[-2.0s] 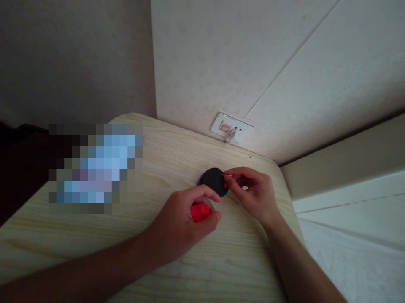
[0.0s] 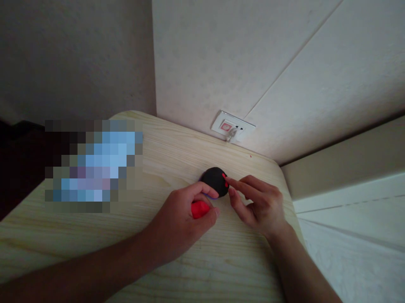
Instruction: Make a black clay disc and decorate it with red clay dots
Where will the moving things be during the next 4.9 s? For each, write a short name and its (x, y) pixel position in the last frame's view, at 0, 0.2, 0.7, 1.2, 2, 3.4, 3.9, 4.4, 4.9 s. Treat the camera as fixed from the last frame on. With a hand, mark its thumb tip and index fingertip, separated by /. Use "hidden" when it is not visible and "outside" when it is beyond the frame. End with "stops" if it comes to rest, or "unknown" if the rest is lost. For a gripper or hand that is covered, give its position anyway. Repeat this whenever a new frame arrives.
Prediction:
red clay lump: (200, 209) (200, 209) (200, 209) (200, 209) (200, 209) (200, 209) (200, 208) (201, 215) (205, 218)
left hand: (219, 208)/(217, 199) (219, 209)/(218, 199) (219, 209)/(218, 199) (219, 209)/(218, 199) (219, 208)/(217, 198) (218, 209)/(217, 199) (219, 208)/(218, 198) (212, 191)/(218, 193) (212, 189)/(219, 195)
right hand: (230, 191)/(225, 183) (227, 191)/(224, 176) (226, 192)/(222, 177) (227, 193)/(222, 174) (226, 197)/(223, 176) (229, 201)/(225, 184) (233, 203)/(227, 193) (210, 234)/(211, 212) (213, 232)/(209, 215)

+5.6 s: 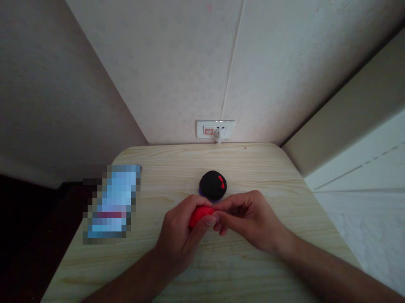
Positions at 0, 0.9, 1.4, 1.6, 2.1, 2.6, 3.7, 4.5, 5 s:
red clay lump: (200, 216) (198, 213) (200, 212) (198, 205) (197, 207) (196, 207) (195, 215) stops
small red clay piece: hidden hidden (212, 218) (218, 219) (217, 203) (226, 186) (214, 204) (216, 206) (215, 207)
left hand: (211, 213)/(212, 212) (204, 201)/(207, 215) (201, 195)/(206, 211) (197, 190)/(205, 205) (205, 206)/(210, 204) (207, 207)/(209, 205) (213, 206)/(217, 213) (213, 208)/(214, 211) (212, 209)/(213, 209)
right hand: (211, 218)/(209, 220) (215, 221)/(211, 217) (215, 226)/(212, 225) (216, 222)/(215, 222) (218, 206)/(211, 207) (226, 190)/(224, 196) (213, 207)/(215, 217) (216, 208)/(216, 206) (216, 213)/(213, 211)

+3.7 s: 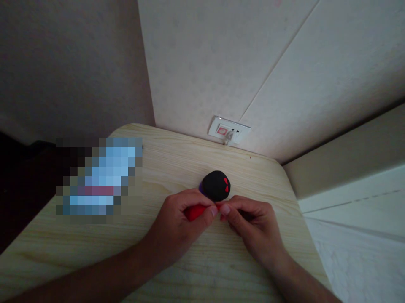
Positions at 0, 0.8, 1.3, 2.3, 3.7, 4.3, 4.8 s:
small red clay piece: (220, 205) (220, 208) stops
left hand: (217, 208)/(219, 216) (216, 209)/(217, 213) (215, 210)/(216, 211) (219, 212)/(211, 206) (222, 216)/(223, 217) (219, 209)/(219, 217) (218, 213)/(219, 213)
right hand: (220, 208)/(218, 219) (221, 210)/(219, 207) (219, 215)/(216, 212) (220, 219)/(215, 212) (223, 220)/(217, 212) (221, 217)/(220, 214) (220, 219)/(221, 215)

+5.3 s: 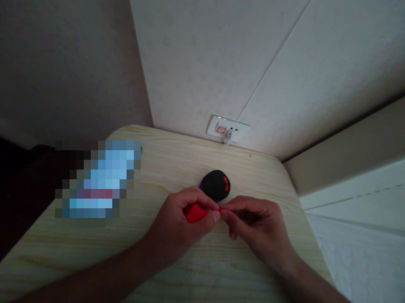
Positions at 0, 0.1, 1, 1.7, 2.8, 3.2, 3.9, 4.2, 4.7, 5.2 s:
small red clay piece: (220, 210) (220, 209) (228, 175) (222, 174) stops
left hand: (217, 214)/(219, 214) (217, 212)/(218, 214) (210, 213)/(218, 195) (210, 213)/(219, 194) (210, 213)/(218, 194) (210, 214)/(218, 194) (210, 214)/(218, 195) (211, 214)/(218, 195) (211, 214)/(218, 195) (204, 186)/(212, 190)
right hand: (219, 218)/(218, 214) (221, 218)/(217, 213) (228, 177)/(225, 176) (226, 178)/(221, 177) (230, 194)/(222, 175) (228, 193)/(219, 174) (232, 196)/(224, 176) (226, 194)/(218, 173) (230, 198)/(222, 174) (206, 235)/(202, 217)

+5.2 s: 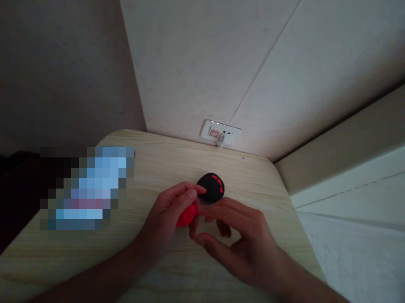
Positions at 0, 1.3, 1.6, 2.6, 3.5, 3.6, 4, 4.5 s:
red clay lump: (187, 215) (197, 217) stops
small red clay piece: hidden hidden hidden (230, 194) (225, 193) (222, 193) (218, 193) (217, 194)
left hand: (197, 190)/(206, 193) (205, 216)/(203, 213) (207, 218)/(205, 214) (207, 216)/(207, 218) stops
right hand: (201, 239)/(196, 220) (209, 219)/(203, 217) (209, 221)/(207, 223) (228, 200)/(226, 196) (224, 198)/(222, 195) (223, 198)/(219, 193) (220, 196)/(215, 191) (227, 200)/(218, 192)

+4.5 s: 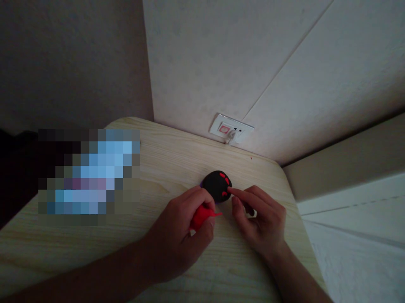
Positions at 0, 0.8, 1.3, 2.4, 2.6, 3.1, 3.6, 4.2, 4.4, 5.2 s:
red clay lump: (202, 217) (203, 219) (199, 206) (201, 216) stops
left hand: (215, 217)/(215, 220) (210, 217)/(224, 196) (207, 217)/(225, 196) (206, 213)/(217, 197) stops
right hand: (234, 200)/(226, 191) (235, 205)/(226, 194) (231, 207)/(225, 202) (225, 211)/(222, 195) (225, 212)/(221, 197) (229, 209)/(225, 199) (225, 213)/(220, 199) (225, 211)/(220, 195) (228, 209)/(223, 196) (235, 213)/(227, 201)

